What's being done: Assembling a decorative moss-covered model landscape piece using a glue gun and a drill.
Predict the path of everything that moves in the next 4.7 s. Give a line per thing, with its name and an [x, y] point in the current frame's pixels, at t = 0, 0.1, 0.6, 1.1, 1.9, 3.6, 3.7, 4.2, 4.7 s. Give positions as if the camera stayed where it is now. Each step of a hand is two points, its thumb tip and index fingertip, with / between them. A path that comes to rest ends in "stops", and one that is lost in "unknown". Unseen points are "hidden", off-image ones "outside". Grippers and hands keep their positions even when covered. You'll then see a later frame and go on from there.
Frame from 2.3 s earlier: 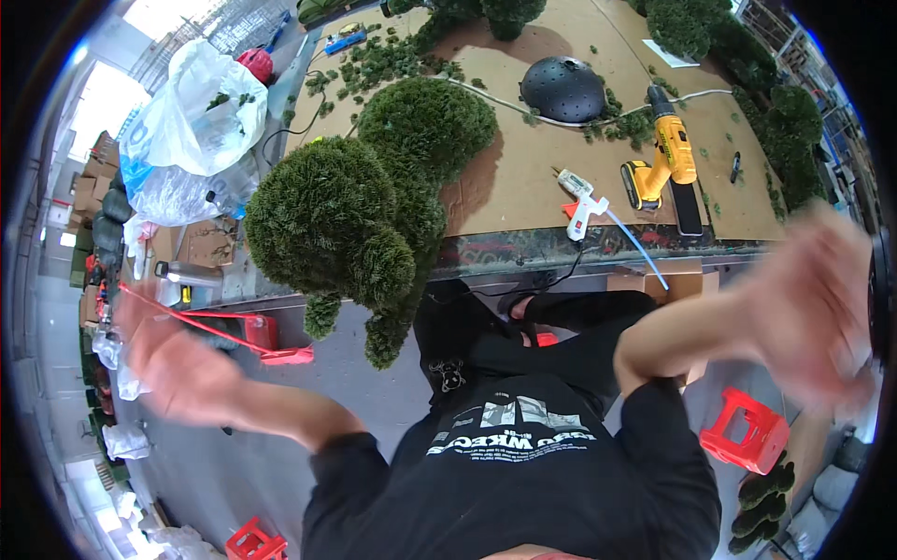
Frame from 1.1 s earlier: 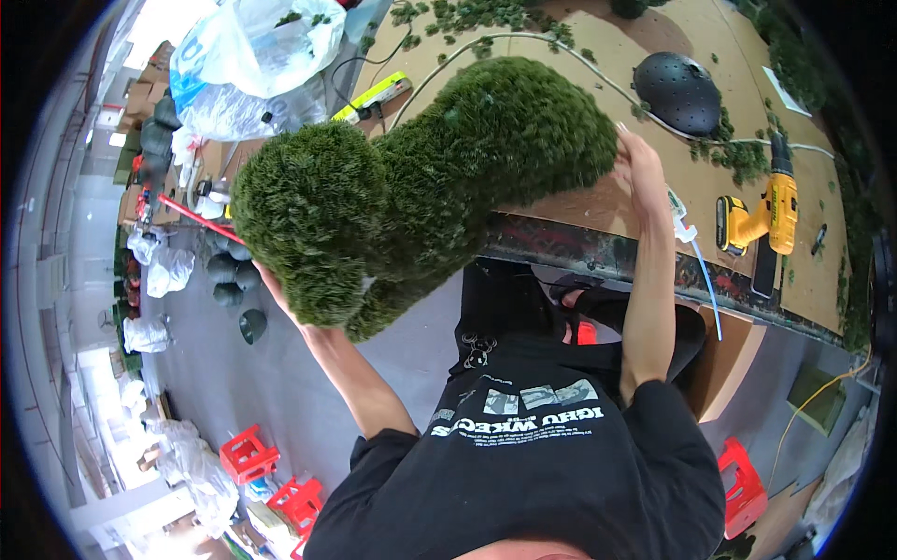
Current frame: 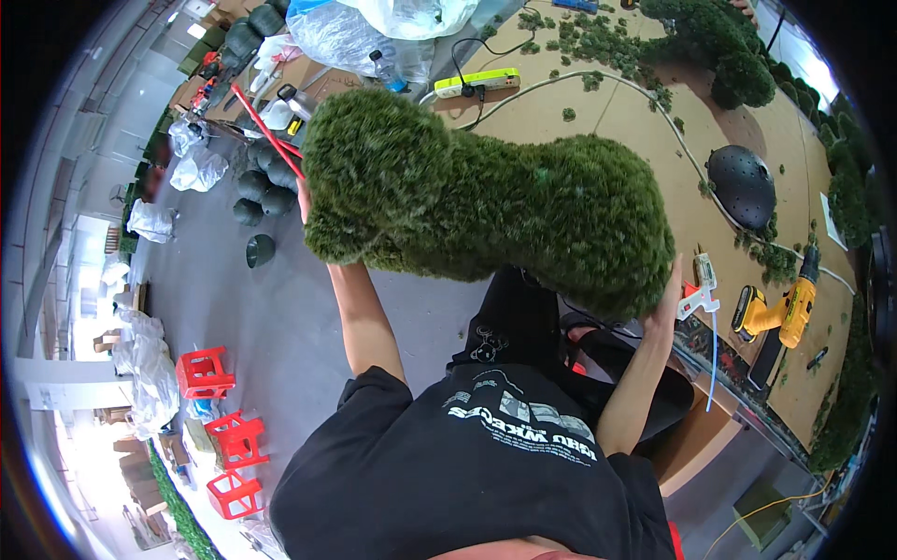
moss-covered animal figure: [476, 207] [476, 216] [510, 240] [558, 239] [540, 186] [533, 230] [541, 221] [530, 203] [530, 203]
left hand: [303, 168]/[329, 140] [296, 172]/[323, 142] [314, 138]/[360, 108] [503, 45]/[549, 49] [527, 95]/[531, 88] [412, 287]/[416, 272] [413, 287]/[417, 273] [383, 280]/[386, 269] [371, 263]/[378, 254]
right hand: [679, 255]/[653, 241] [675, 274]/[653, 257] [642, 379]/[637, 353] [509, 398]/[505, 383] [417, 342]/[426, 326] [414, 543]/[392, 532] [453, 527]/[438, 518] [574, 128]/[590, 110] [580, 115]/[587, 115]

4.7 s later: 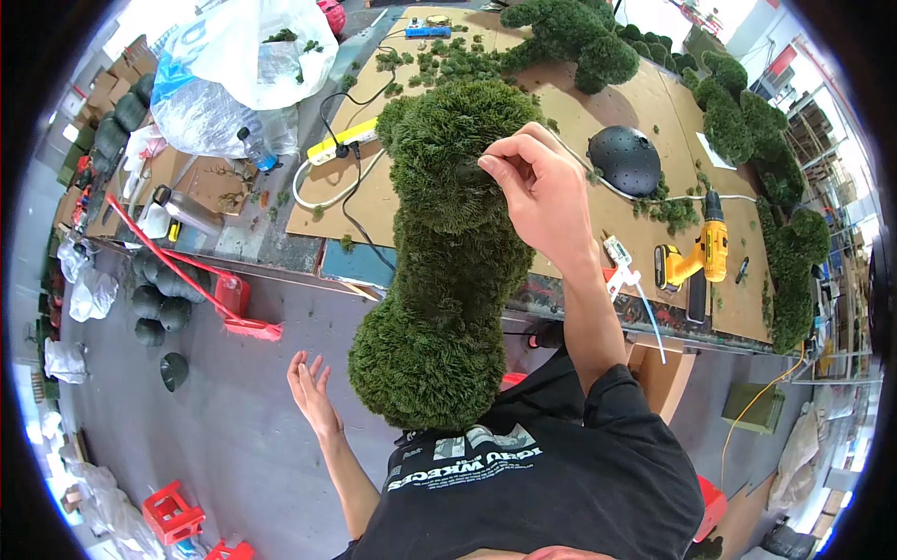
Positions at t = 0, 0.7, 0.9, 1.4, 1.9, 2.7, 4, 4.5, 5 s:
moss-covered animal figure: [448, 255] [462, 259] [468, 255] [469, 254] [466, 251] [449, 265] [454, 263] [457, 266] [470, 255]
white hot glue gun: [621, 266] [621, 266] [621, 266] [612, 262] [639, 275] [598, 205] [589, 187] [588, 186] [678, 218]
left hand: [299, 364]/[300, 351] [466, 151]/[426, 93] [443, 153]/[419, 100] [428, 155]/[457, 148] [453, 160]/[476, 135] [476, 173]/[492, 132] [480, 175]/[499, 132] [480, 176]/[500, 133] [473, 175]/[495, 132]
right hand: [486, 161]/[492, 158] [563, 309]/[563, 288] [615, 312]/[617, 308] [595, 277]/[608, 295] [623, 291]/[619, 288] [579, 244]/[570, 232] [574, 231]/[581, 231] [575, 233]/[580, 230] [656, 253]/[640, 239]

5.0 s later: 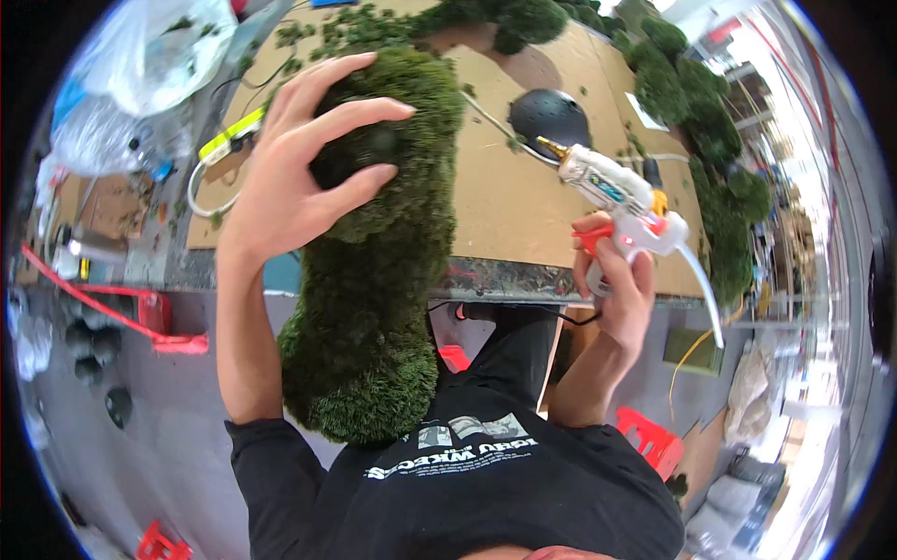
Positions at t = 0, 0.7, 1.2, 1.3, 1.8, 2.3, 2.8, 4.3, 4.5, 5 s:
moss-covered animal figure: [378, 255] [411, 249] [415, 239] [413, 240] [406, 245] [403, 252] [396, 259] [387, 256] [388, 255] [359, 272]
white hot glue gun: [622, 200] [520, 233] stops
small green moss tuft: hidden hidden [559, 170] [563, 174] [598, 192] [582, 191] [527, 166] [441, 137] [451, 134] [402, 134]
left hand: [371, 169]/[396, 113] [349, 163]/[377, 107] [345, 169]/[371, 113] unknown
right hand: [595, 239]/[575, 222] [541, 201]/[544, 211] [552, 181]/[557, 177] [557, 179]/[560, 179] [612, 203]/[600, 168] [584, 203]/[579, 175] [532, 181]/[526, 142] [434, 154]/[444, 123] [446, 149]/[454, 122] [419, 141]/[402, 118]

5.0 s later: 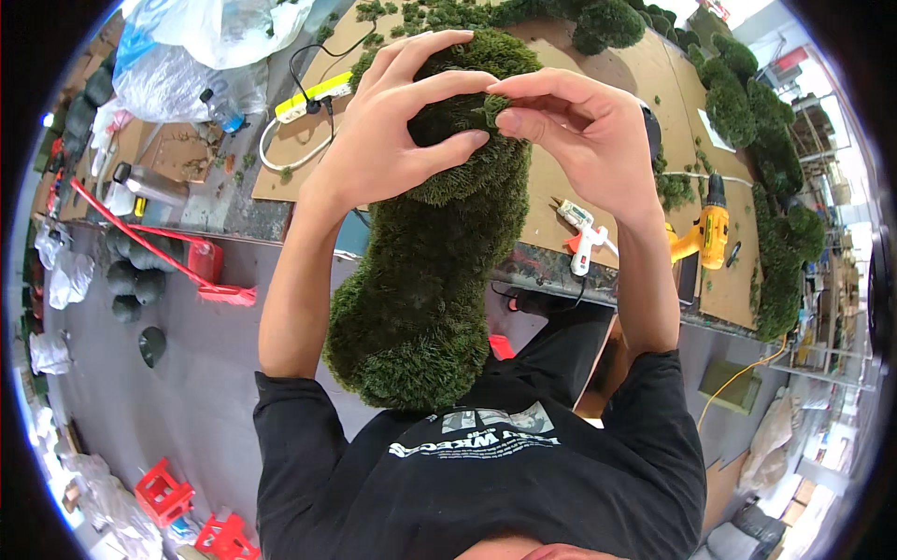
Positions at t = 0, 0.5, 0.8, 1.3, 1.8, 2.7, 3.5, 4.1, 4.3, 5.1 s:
moss-covered animal figure: [435, 235] [432, 235] [429, 235] [424, 236] [430, 233] [441, 228] [451, 216] [454, 215] [460, 218] [486, 227]
right hand: [511, 117]/[498, 93] [516, 113]/[511, 95] [512, 114]/[510, 97] [517, 107]/[514, 95] [509, 102]/[508, 89] [507, 112]/[503, 91] [490, 107]/[512, 97] [498, 102]/[523, 83] [501, 87]/[510, 63] [569, 282]/[567, 290]

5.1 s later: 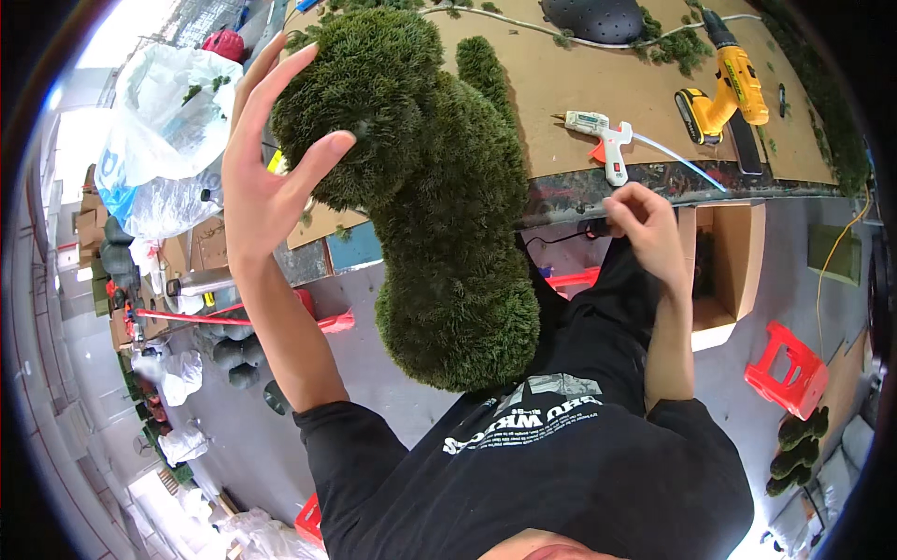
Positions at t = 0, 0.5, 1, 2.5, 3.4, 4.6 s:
moss-covered animal figure: [437, 203] [439, 211] [431, 212] [408, 216] [412, 222] hidden
white hot glue gun: [603, 136] [605, 133] [604, 135] [517, 128] [517, 103] [499, 90]
left hand: [341, 126]/[312, 51] [343, 122]/[324, 50] [335, 103]/[324, 40] [354, 106]/[343, 52] [353, 105]/[342, 51] unknown
right hand: [604, 201]/[607, 210] [612, 149]/[640, 148] [605, 154]/[621, 174] [504, 175]/[495, 145] [518, 150]/[512, 124] [507, 135]/[503, 115]

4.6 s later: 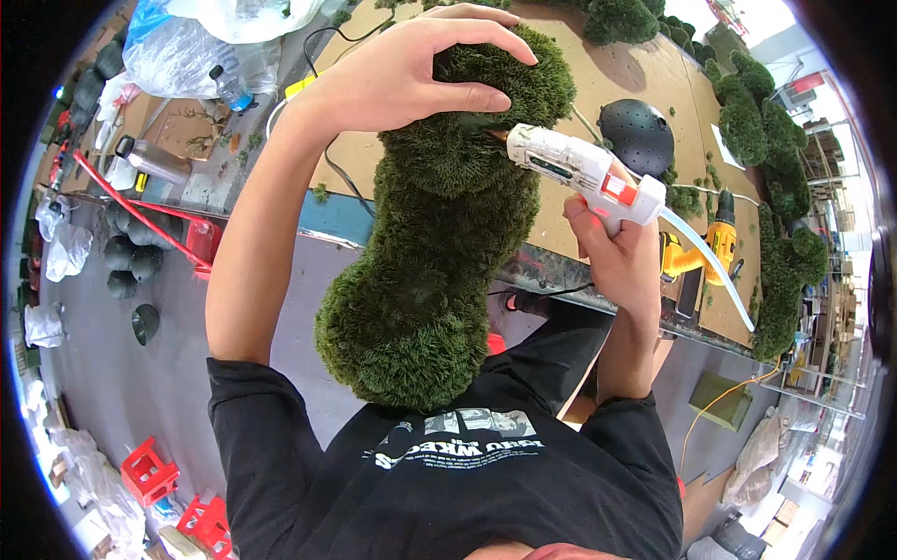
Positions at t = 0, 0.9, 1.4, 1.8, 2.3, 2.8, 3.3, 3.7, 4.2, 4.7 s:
moss-covered animal figure: hidden [446, 223] [440, 219] [453, 209] [440, 206] [439, 206] [456, 209] stops
white hot glue gun: [589, 174] [561, 197] [614, 227] [619, 234] [600, 222] stops
small green moss tuft: hidden hidden hidden hidden [662, 198] [654, 193] [643, 260] [586, 278] [551, 300] [540, 299]
right hand: [569, 206]/[574, 191] [567, 222]/[581, 222] [602, 253]/[609, 241] [609, 232]/[595, 233] [634, 206]/[633, 215] [651, 200]/[655, 198] [631, 256]/[613, 252] [561, 277]/[550, 268] [530, 304]/[538, 278] [537, 298]/[528, 288]

